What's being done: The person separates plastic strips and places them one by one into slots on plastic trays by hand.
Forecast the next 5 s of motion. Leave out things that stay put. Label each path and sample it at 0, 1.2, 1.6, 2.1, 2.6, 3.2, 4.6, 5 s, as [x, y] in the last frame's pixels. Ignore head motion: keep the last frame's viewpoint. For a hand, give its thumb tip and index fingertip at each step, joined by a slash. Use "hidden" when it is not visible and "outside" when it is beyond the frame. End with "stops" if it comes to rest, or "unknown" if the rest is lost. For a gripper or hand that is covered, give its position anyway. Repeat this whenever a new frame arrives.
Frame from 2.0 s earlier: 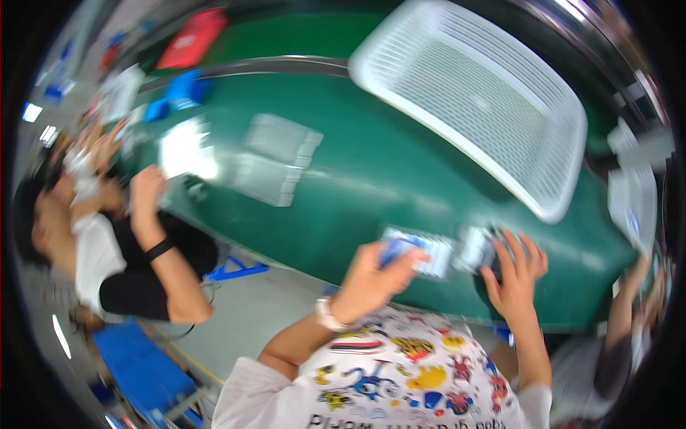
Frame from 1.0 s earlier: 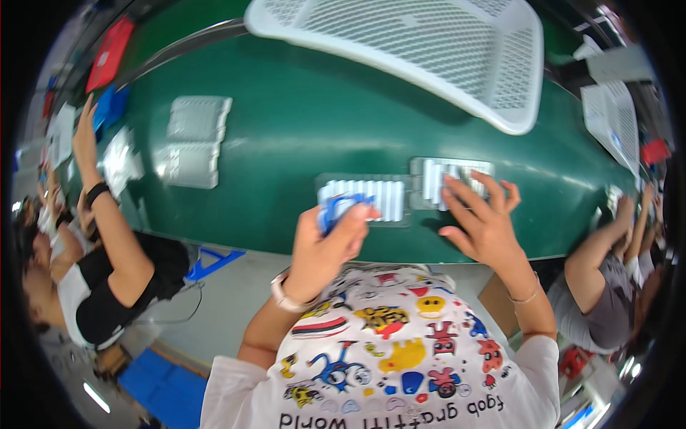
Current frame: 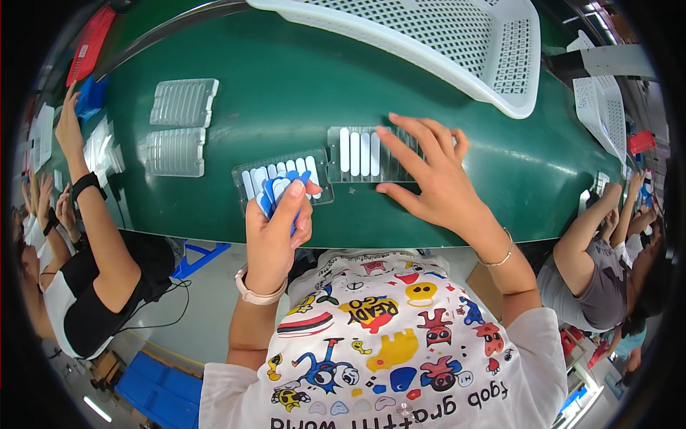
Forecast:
bunch of blue and white strips: [281, 193] [323, 204] [322, 198] [321, 194] [336, 199] [333, 208] [350, 204] [352, 203]
blue and white strip: hidden [361, 197] [386, 144] [381, 153] stops
blue and white strip: hidden hidden hidden hidden [362, 212] [396, 143] [389, 151] [389, 151]
blue and white strip: hidden hidden hidden hidden hidden hidden [417, 144] [402, 146]
left hand: [294, 181]/[313, 190] [334, 192]/[356, 217] [325, 186]/[342, 200] [335, 184]/[337, 198] [354, 193]/[361, 208] [302, 170]/[358, 214] [358, 199]/[352, 203] [367, 203]/[350, 198]
right hand: [389, 190]/[386, 137] [376, 189]/[372, 182] [391, 133]/[391, 120] [385, 151]/[384, 135] [376, 205]/[372, 192] [402, 134]/[402, 108] [432, 122]/[429, 117] [405, 135]/[401, 116]

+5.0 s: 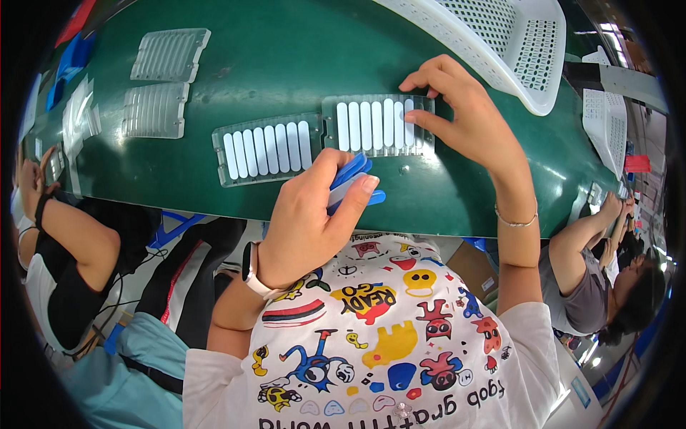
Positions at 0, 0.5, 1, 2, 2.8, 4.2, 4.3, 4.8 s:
bunch of blue and white strips: [352, 179] [347, 172] [364, 191] [351, 170] [336, 164] [239, 192] [239, 183] [220, 155]
clear slotted tray: [378, 125] [378, 125] [378, 125] [378, 125] [379, 128] [389, 136] [388, 130] [344, 158]
blue and white strip: hidden hidden [381, 223] [422, 122] [419, 133] [417, 140] stops
left hand: [370, 182]/[349, 174] [366, 170]/[347, 168] [377, 171]/[371, 183] [371, 160]/[356, 164] [355, 158]/[337, 156] [231, 170]/[250, 177] [233, 163]/[251, 168] [208, 138]/[233, 143]
right hand: [415, 111]/[413, 90] [404, 171]/[402, 151] [411, 221]/[413, 228] [426, 122]/[428, 113] [427, 132]/[418, 93] [422, 142]/[446, 101] [425, 131]/[455, 94] [372, 193]/[386, 118]

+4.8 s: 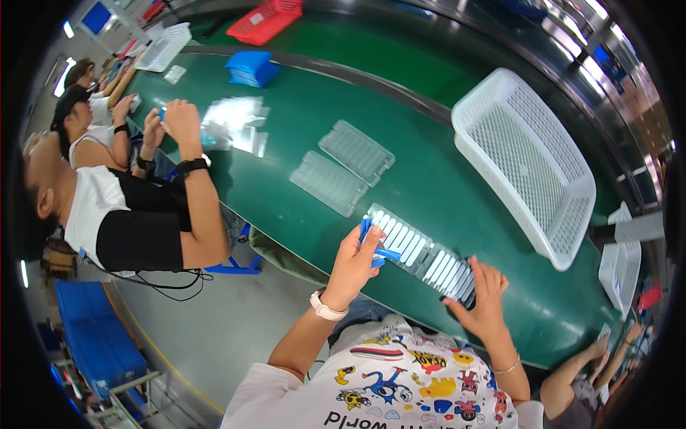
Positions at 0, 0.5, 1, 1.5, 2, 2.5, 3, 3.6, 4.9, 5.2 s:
bunch of blue and white strips: [375, 242] [313, 236] [361, 255] [404, 277] [396, 274] [384, 264] [427, 265] [428, 266] [424, 280] [429, 278]
clear slotted tray: [450, 276] [408, 242] stops
clear slotted tray: [357, 151] [357, 151] [348, 137] [363, 163] [487, 279] [459, 277] [465, 269] stops
clear slotted tray: [329, 182] [309, 160] [322, 136] [366, 147] [497, 267] [466, 260] [519, 303] [516, 274] stops
left hand: [376, 228]/[385, 239] [303, 221]/[319, 226] [355, 241]/[368, 248] [404, 264]/[413, 271] [399, 259]/[407, 269] [385, 250]/[395, 258] [435, 252]/[432, 256] [433, 255]/[436, 263] [422, 261]/[437, 284] [438, 265]/[441, 283]
right hand: [449, 304]/[476, 259] [312, 195]/[332, 149] [332, 160]/[331, 116] [380, 178]/[384, 141] [493, 303]/[511, 270] [460, 297]/[476, 261] [522, 330]/[530, 295] [459, 273]/[459, 268] [455, 275]/[456, 271] [463, 270]/[459, 266]

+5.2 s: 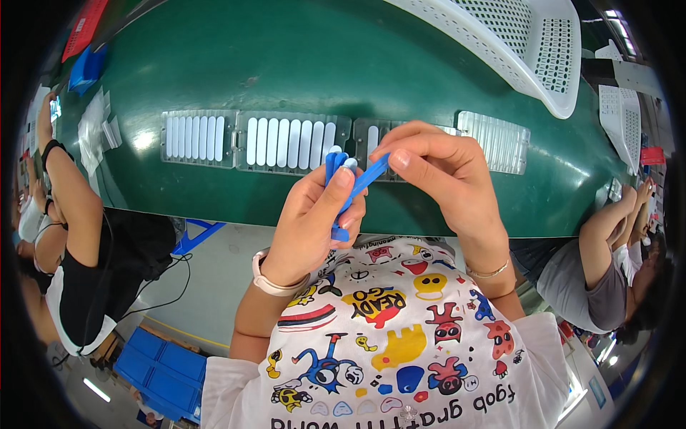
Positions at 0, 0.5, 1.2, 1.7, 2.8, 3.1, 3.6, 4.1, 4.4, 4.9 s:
bunch of blue and white strips: [339, 188] [339, 182] [313, 173] [322, 167] [342, 185] [337, 179] [341, 172] [353, 185] [345, 183] [349, 174]
blue and white strip: [370, 174] [403, 217] [408, 203] [385, 152] [385, 141] stops
blue and white strip: hidden hidden hidden hidden [402, 139] [396, 142] [396, 147] stops
blue and white strip: hidden hidden hidden hidden hidden hidden [369, 181] [427, 156] [410, 154] [409, 154]
left hand: [341, 164]/[366, 186] [339, 152]/[365, 179] [302, 145]/[336, 164] [317, 143]/[341, 152] [332, 159]/[367, 161] [347, 168]/[362, 155] [358, 164]/[377, 159] [358, 195]/[381, 159] [357, 184]/[369, 150] [356, 166]/[372, 159]
right hand: [389, 160]/[378, 154] [409, 162]/[405, 146] [403, 205]/[406, 189] [389, 147]/[402, 117] [409, 136]/[407, 117] [404, 140]/[405, 114] [382, 188]/[370, 163] [433, 160]/[451, 148] [422, 153]/[425, 118] [394, 184]/[392, 154]

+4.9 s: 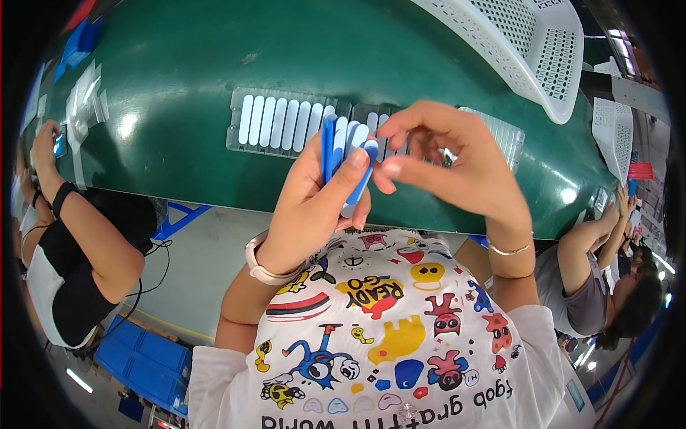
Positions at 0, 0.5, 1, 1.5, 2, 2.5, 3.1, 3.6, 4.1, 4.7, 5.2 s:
bunch of blue and white strips: [347, 159] [360, 165] [363, 169] [369, 168] [368, 167] [364, 165] [365, 173] [360, 165] [362, 169] [369, 178] [380, 176]
blue and white strip: hidden [385, 171] [413, 145] [413, 136] stops
blue and white strip: hidden hidden hidden [395, 172] [415, 177] [430, 147] [422, 144] stops
blue and white strip: hidden hidden hidden hidden hidden hidden [408, 174] [425, 152] [430, 143] stops
blue and white strip: hidden hidden hidden hidden hidden hidden hidden hidden hidden [457, 145] [440, 138]
left hand: [356, 150]/[370, 145] [371, 164]/[390, 148] [365, 158]/[386, 143] [393, 180]/[389, 146] [393, 181]/[390, 156] [376, 186]/[383, 147] [401, 183]/[384, 172] [392, 171]/[380, 180] [397, 177]/[380, 181] [379, 169]/[389, 186] [403, 193]/[408, 173]
right hand: [393, 172]/[392, 142] [405, 159]/[396, 152] [424, 173]/[426, 167] [408, 169]/[405, 158] [424, 177]/[415, 161] [434, 138]/[440, 118] [428, 141]/[440, 126] [449, 157]/[446, 143] [425, 183]/[432, 164] [461, 165]/[467, 157] [443, 174]/[447, 164]

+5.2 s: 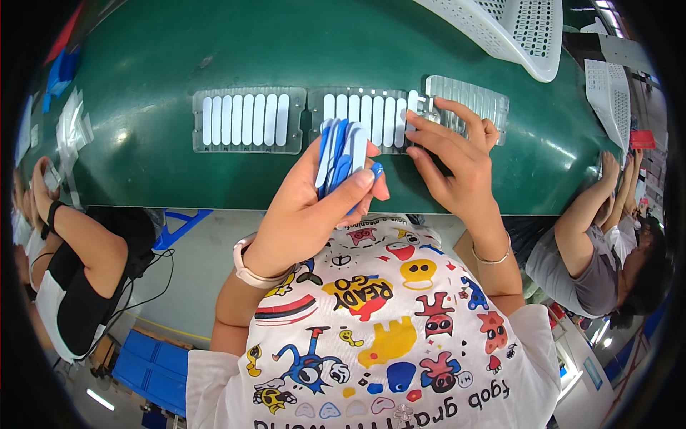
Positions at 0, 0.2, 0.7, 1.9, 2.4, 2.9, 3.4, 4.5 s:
bunch of blue and white strips: [342, 159] [351, 164] [358, 158] [395, 147] [391, 150] [395, 145] [390, 138] [395, 135]
clear slotted tray: [467, 109] [467, 109] [467, 109] [467, 109] [467, 109] [467, 109] [465, 107] [466, 123]
blue and white strip: [373, 173] [392, 180] [406, 172] [449, 99] stops
blue and white strip: hidden hidden hidden [438, 150] [438, 153] [460, 111] [452, 105] [459, 126]
left hand: [367, 173]/[374, 152] [380, 178]/[379, 162] [387, 170]/[386, 159] [423, 163]/[413, 146] [424, 170]/[411, 147] [404, 144]/[419, 143] [410, 151]/[407, 137] [422, 152]/[412, 140]
right hand: [420, 151]/[422, 140] [400, 196]/[398, 174] [414, 173]/[412, 161] [451, 158]/[440, 134] [448, 158]/[440, 132] [471, 102]/[470, 90] [459, 94]/[459, 74] [463, 122]/[452, 95]

